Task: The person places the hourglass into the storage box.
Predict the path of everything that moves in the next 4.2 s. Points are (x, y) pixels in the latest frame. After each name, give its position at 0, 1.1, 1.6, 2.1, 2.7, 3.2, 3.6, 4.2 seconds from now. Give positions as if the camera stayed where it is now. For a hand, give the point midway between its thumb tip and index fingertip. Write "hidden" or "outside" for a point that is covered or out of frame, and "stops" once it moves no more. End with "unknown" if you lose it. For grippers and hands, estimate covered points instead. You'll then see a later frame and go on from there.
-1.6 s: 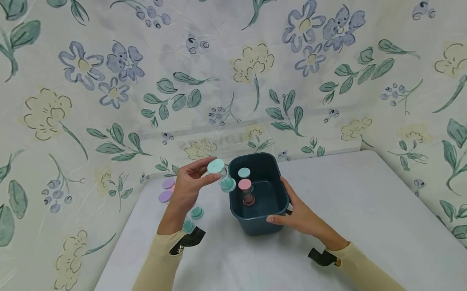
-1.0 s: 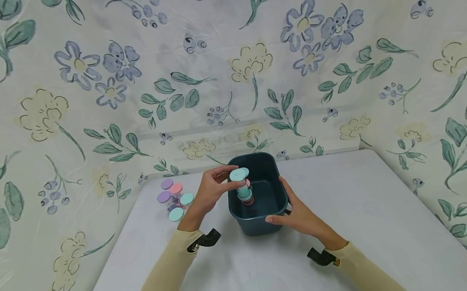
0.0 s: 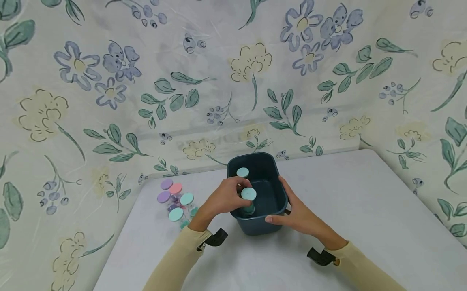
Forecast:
left hand: (239, 194) (238, 202) (236, 199) (232, 192) (187, 175) (159, 193) (160, 208) (168, 212)

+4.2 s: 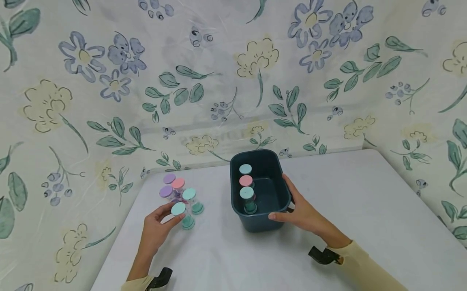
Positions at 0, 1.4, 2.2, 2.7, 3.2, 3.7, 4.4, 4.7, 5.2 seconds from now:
mint green hourglass: (183, 216) (202, 189) (239, 186) (249, 197) (251, 205) stops
left hand: (170, 207) (186, 180) (223, 178) (237, 190) (240, 200) (241, 202) (241, 206) stops

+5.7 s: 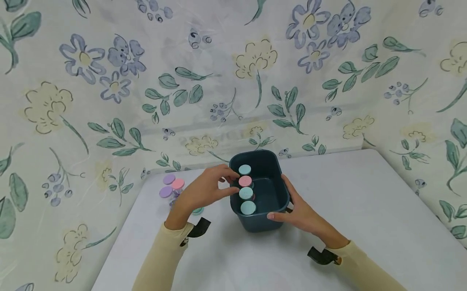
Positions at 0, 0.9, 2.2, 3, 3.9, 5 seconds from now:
purple hourglass: (170, 198) (170, 198) (169, 199) (168, 189) (197, 168) (241, 160)
left hand: (227, 185) (148, 171) (156, 189) (154, 178) (184, 159) (227, 151)

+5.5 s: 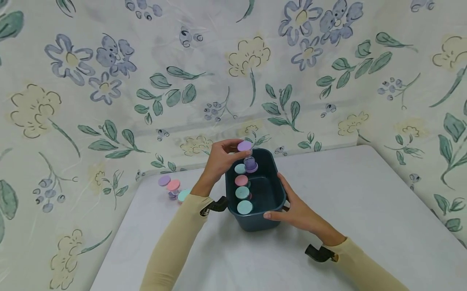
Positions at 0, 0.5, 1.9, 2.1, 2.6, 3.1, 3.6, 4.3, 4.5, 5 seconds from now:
purple hourglass: (248, 156) (255, 161) (259, 174) stops
left hand: (235, 147) (243, 152) (248, 166) (248, 167) (246, 164) (229, 148) (187, 154) (169, 181) (171, 187) (175, 193)

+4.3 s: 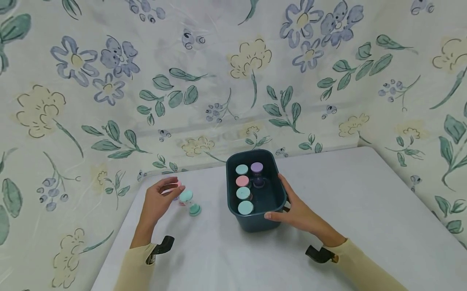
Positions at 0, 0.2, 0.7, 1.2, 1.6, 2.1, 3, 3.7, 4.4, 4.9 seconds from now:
mint green hourglass: (190, 203) (190, 203) (190, 202) (191, 202) (190, 200) (189, 190) (215, 164) (239, 158) (255, 167) (259, 174)
left hand: (170, 181) (173, 187) (177, 193) (178, 194) (177, 190) (176, 179) (200, 153) (227, 149) (244, 158) (248, 166)

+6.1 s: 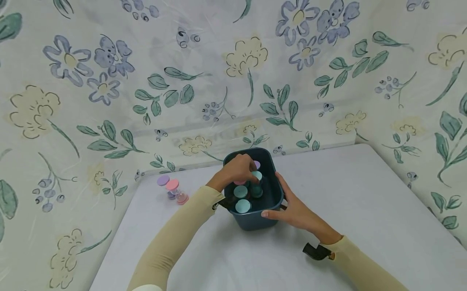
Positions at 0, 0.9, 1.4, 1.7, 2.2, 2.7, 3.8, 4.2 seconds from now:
left hand: (246, 176) (246, 175) (236, 160) (222, 156) (190, 159) (161, 169) (159, 183) (163, 183)

